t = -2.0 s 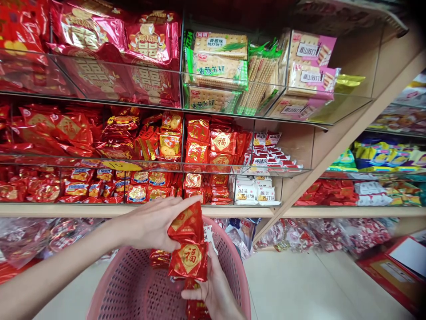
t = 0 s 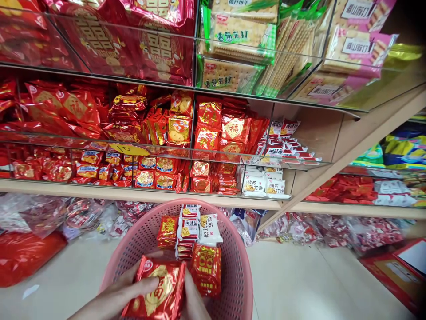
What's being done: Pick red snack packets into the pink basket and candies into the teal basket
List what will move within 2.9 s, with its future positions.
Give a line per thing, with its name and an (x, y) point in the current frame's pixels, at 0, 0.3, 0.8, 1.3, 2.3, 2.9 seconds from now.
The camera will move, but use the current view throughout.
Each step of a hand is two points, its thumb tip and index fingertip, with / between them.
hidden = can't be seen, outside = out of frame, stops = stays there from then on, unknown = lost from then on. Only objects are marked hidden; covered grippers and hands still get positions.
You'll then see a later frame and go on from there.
stack of red snack packets with gold Fu diamond: (157, 289) (161, 287) (162, 278) (170, 272) (180, 272) (179, 273)
left hand: (158, 276)/(166, 250) (164, 274)/(172, 257) (167, 264)/(174, 263) (174, 260)/(174, 255) (182, 261)/(182, 258) (171, 255)/(174, 255)
right hand: (184, 263)/(159, 272) (184, 272)/(164, 281) (183, 272)/(170, 280) (185, 281)/(185, 278) (197, 284)/(193, 282) (187, 297)/(185, 293)

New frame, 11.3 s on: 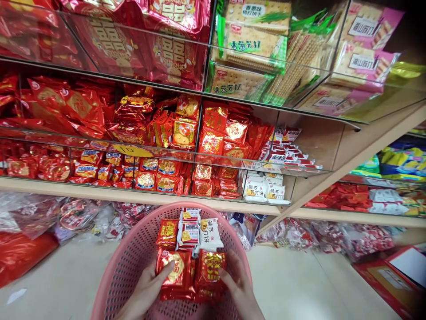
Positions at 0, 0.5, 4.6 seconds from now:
small bunch of red snack packets with gold Fu diamond: (174, 269) (177, 271) (183, 265)
left hand: (175, 259)/(178, 251) (177, 259)/(173, 253) (157, 242)/(157, 235)
right hand: (223, 265)/(228, 249) (219, 266)/(227, 250) (239, 163)/(246, 162)

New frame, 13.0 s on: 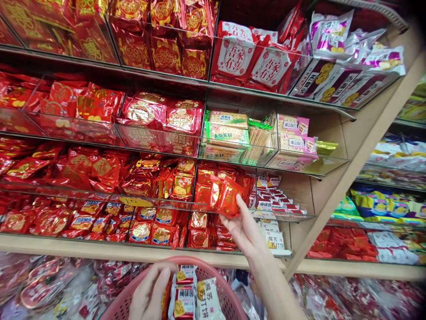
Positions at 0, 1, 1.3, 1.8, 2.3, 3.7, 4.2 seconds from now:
bunch of small red packets with gold lettering: (225, 196) (191, 275) (187, 281) (180, 279) (174, 285) (170, 286) (170, 305)
small red packet with gold lettering: hidden hidden hidden hidden hidden (217, 187) (175, 279)
left hand: (173, 261)/(178, 261) (177, 270)/(173, 259) (172, 279)/(171, 270) (178, 284)/(169, 276) (167, 284)/(161, 279) (166, 283)/(168, 276) (161, 276)/(169, 268)
right hand: (236, 194)/(231, 193) (213, 265)/(213, 254) (201, 274)/(206, 261) (187, 287)/(194, 269) (219, 190)/(218, 185) (230, 178)/(229, 178) (187, 244)/(189, 251)

